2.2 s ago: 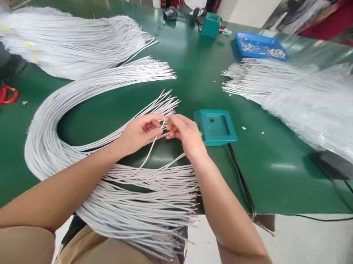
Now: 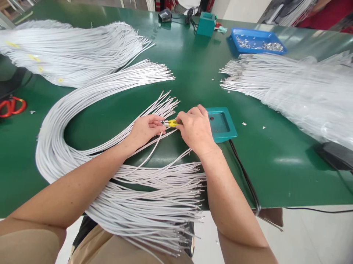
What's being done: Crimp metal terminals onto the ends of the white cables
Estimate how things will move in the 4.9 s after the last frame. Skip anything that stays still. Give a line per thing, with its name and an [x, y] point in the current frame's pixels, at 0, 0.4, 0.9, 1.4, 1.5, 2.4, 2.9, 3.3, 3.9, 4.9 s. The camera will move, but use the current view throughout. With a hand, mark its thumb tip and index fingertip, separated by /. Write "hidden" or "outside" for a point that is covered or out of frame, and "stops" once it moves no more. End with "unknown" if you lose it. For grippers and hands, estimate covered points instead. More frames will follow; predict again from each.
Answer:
white cable: hidden hidden hidden hidden hidden hidden hidden [181, 165] [167, 179] [161, 163]
small bunch of white cables: [124, 132] [124, 132] [124, 132] [124, 132] [129, 142] [110, 118] [129, 126] stops
left hand: [167, 128]/[165, 121] [165, 128]/[163, 121] [165, 129]/[164, 122] [148, 144]/[143, 117] [141, 152]/[137, 121] [123, 126]/[114, 121] [173, 170]/[171, 153] [166, 166]/[167, 157] [192, 168]/[198, 144] [172, 135]/[175, 120]
right hand: [182, 121]/[179, 121] [191, 115]/[194, 106] [173, 135]/[170, 131] [136, 178]/[143, 172] [135, 182]/[142, 175] [147, 215]/[147, 205] [212, 165]/[203, 162] [206, 164]/[202, 164] [208, 156]/[203, 159] [175, 124]/[171, 129]

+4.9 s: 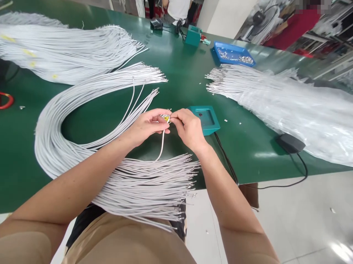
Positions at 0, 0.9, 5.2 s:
left hand: [170, 126]/[172, 115] [161, 125]/[162, 116] [140, 139]/[141, 125]
right hand: [173, 117]/[169, 122] [177, 115]/[174, 118] [196, 192]/[193, 197]

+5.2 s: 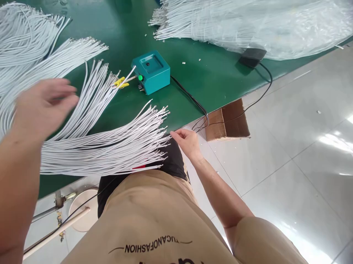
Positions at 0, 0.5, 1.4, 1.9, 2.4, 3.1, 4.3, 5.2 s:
white cable: [154, 142] [158, 142] [151, 146] [118, 136] [116, 131] [118, 126] [118, 117] [117, 117]
left hand: [92, 106]/[87, 92] [153, 138]/[158, 137] [149, 145]/[152, 148] [125, 119]/[127, 117] [121, 109]/[115, 93] [121, 104]/[120, 93] [114, 89]/[112, 81] [115, 87]/[112, 82]
right hand: [171, 132]/[173, 138] [170, 135]/[170, 139] [154, 139]/[155, 143] [125, 110]/[124, 109] [113, 88]/[115, 99] [119, 95]/[120, 98] [134, 104]/[136, 106] [129, 77]/[125, 76]

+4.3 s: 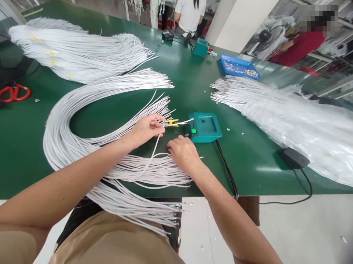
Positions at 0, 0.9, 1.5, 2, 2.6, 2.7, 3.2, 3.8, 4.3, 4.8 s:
white cable: [153, 155] [150, 150] [149, 151] [150, 149] [161, 143] [164, 152] [163, 128] hidden hidden hidden
bunch of white cables: [135, 125] [135, 125] [135, 125] [135, 125] [135, 125] [135, 125] [135, 125] [139, 123] [141, 125] [143, 110]
left hand: [165, 131]/[166, 122] [164, 126]/[164, 118] [165, 126]/[164, 120] [164, 128]/[164, 121] [169, 135]/[166, 133] [171, 146]/[171, 142] [161, 133]/[160, 135] [151, 137]/[141, 111] [143, 137]/[145, 127] [160, 120]/[155, 117]
right hand: [170, 146]/[170, 147] [180, 123]/[176, 119] [178, 123]/[176, 123] [189, 117]/[191, 109] [145, 162]/[143, 161] [147, 169]/[146, 168] [152, 179]/[154, 186] [179, 137]/[176, 136] [197, 146]/[199, 124] [205, 138]/[205, 119]

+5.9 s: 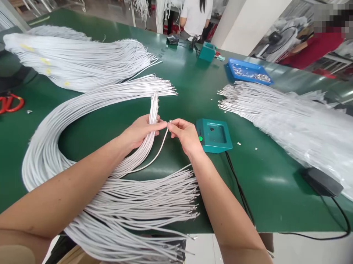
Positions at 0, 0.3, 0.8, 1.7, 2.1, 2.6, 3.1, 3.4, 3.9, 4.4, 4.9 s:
left hand: [169, 126]/[161, 122] [172, 134]/[164, 124] [170, 133]/[165, 126] [168, 132]/[165, 124] [167, 131]/[164, 124] [169, 132]/[163, 125] [169, 133]/[172, 118] [167, 133]/[171, 121] [167, 134]/[171, 123] [168, 136]/[169, 128] [165, 132]/[165, 123]
right hand: [165, 123]/[169, 126] [169, 125]/[170, 128] [175, 119]/[170, 125] [172, 123]/[171, 123] [178, 121]/[173, 120] [172, 123]/[170, 124] [173, 126]/[169, 132] [181, 127]/[179, 124] [182, 131]/[180, 129] [181, 128]/[181, 122] [189, 122]/[188, 115]

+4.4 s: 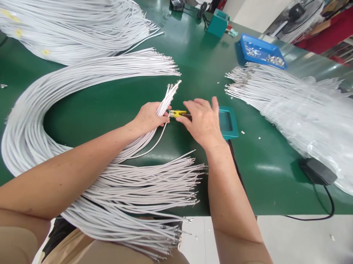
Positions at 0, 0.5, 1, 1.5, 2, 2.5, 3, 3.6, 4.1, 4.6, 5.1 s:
bunch of white cables: [156, 121] [152, 116] [151, 118] [153, 120] [151, 119] [152, 120] [150, 118] [151, 119] [149, 118] [151, 119] [153, 120]
white cable: [156, 144] [156, 142] [145, 149] [158, 152] stops
left hand: [170, 120]/[171, 112] [167, 117]/[168, 106] [169, 114]/[169, 102] [170, 117]/[168, 115] [170, 120]/[162, 110] [171, 122]/[163, 115] [170, 120]/[163, 111] [170, 120]/[162, 110] [169, 118]/[162, 109] [170, 118]/[172, 101] [169, 120]/[172, 108]
right hand: [185, 113]/[185, 106] [195, 106]/[194, 98] [149, 153]/[160, 163] [164, 116]/[168, 120] [171, 110]/[175, 119] [177, 101]/[173, 117] [174, 107]/[169, 107] [178, 105]/[169, 105] [173, 110]/[172, 113] [171, 111]/[169, 117] [186, 116]/[183, 114]

